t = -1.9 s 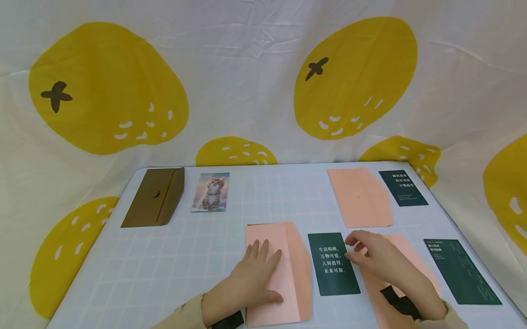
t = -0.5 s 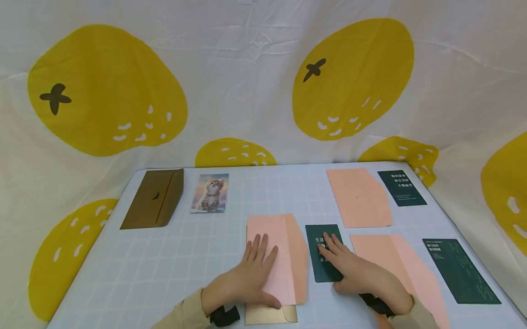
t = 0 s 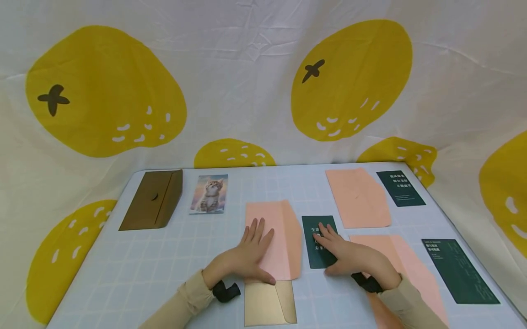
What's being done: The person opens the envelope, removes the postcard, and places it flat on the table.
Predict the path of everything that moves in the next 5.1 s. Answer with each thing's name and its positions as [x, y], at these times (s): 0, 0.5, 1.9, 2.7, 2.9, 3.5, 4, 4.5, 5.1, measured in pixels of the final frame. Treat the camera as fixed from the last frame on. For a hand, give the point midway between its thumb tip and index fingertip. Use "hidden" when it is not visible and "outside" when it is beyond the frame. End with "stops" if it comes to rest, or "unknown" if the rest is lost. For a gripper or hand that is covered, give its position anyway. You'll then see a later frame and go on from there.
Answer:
pink envelope: [272, 239] hidden [268, 203] [267, 194] stops
dark green postcard with white text: [323, 241] [317, 226] [310, 204] [307, 195] stops
right hand: [319, 256] [313, 237] [303, 212] [301, 202] stops

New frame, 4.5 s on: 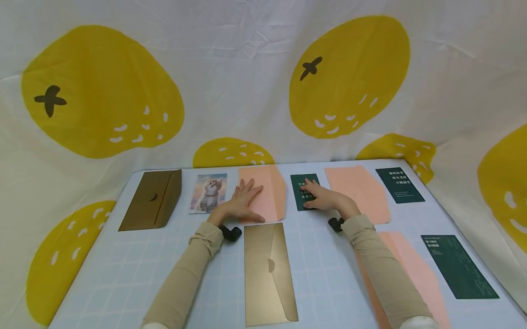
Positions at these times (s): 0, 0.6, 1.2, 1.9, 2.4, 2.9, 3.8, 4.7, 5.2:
left hand: [262, 204] [266, 242] [267, 276] [267, 276] [266, 276] [266, 276] [287, 260] stops
right hand: [302, 196] [289, 215] [271, 278] [275, 276] [289, 267] [296, 284] [289, 277] stops

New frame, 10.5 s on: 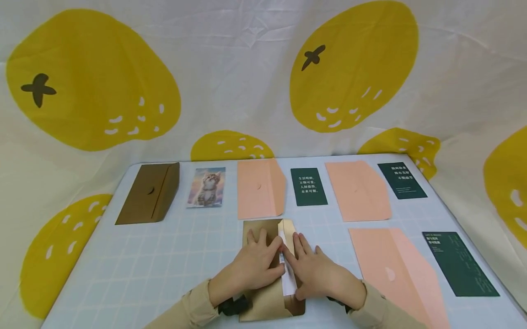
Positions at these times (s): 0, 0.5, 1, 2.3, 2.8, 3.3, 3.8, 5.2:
gold envelope: [266, 269] [266, 270] [266, 269] [266, 269] [266, 270] [263, 272] [256, 277] [253, 276]
white postcard with teal stripe: [287, 267] [288, 264] [287, 264] [287, 265] [292, 266] [308, 260] [324, 263] [324, 266]
left hand: [281, 258] [283, 274] [281, 274] [281, 274] [281, 274] [280, 277] [272, 282] [264, 294]
right hand: [288, 274] [290, 260] [288, 240] [289, 259] [301, 260] [325, 255] [340, 257] [319, 276]

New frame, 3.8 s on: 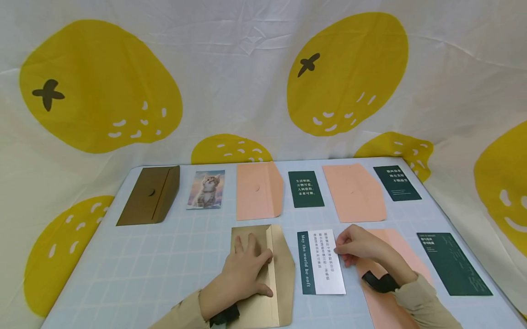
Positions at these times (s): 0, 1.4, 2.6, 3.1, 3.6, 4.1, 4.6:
left hand: [269, 281] [261, 292] stops
right hand: [336, 256] [316, 275] [317, 274] unknown

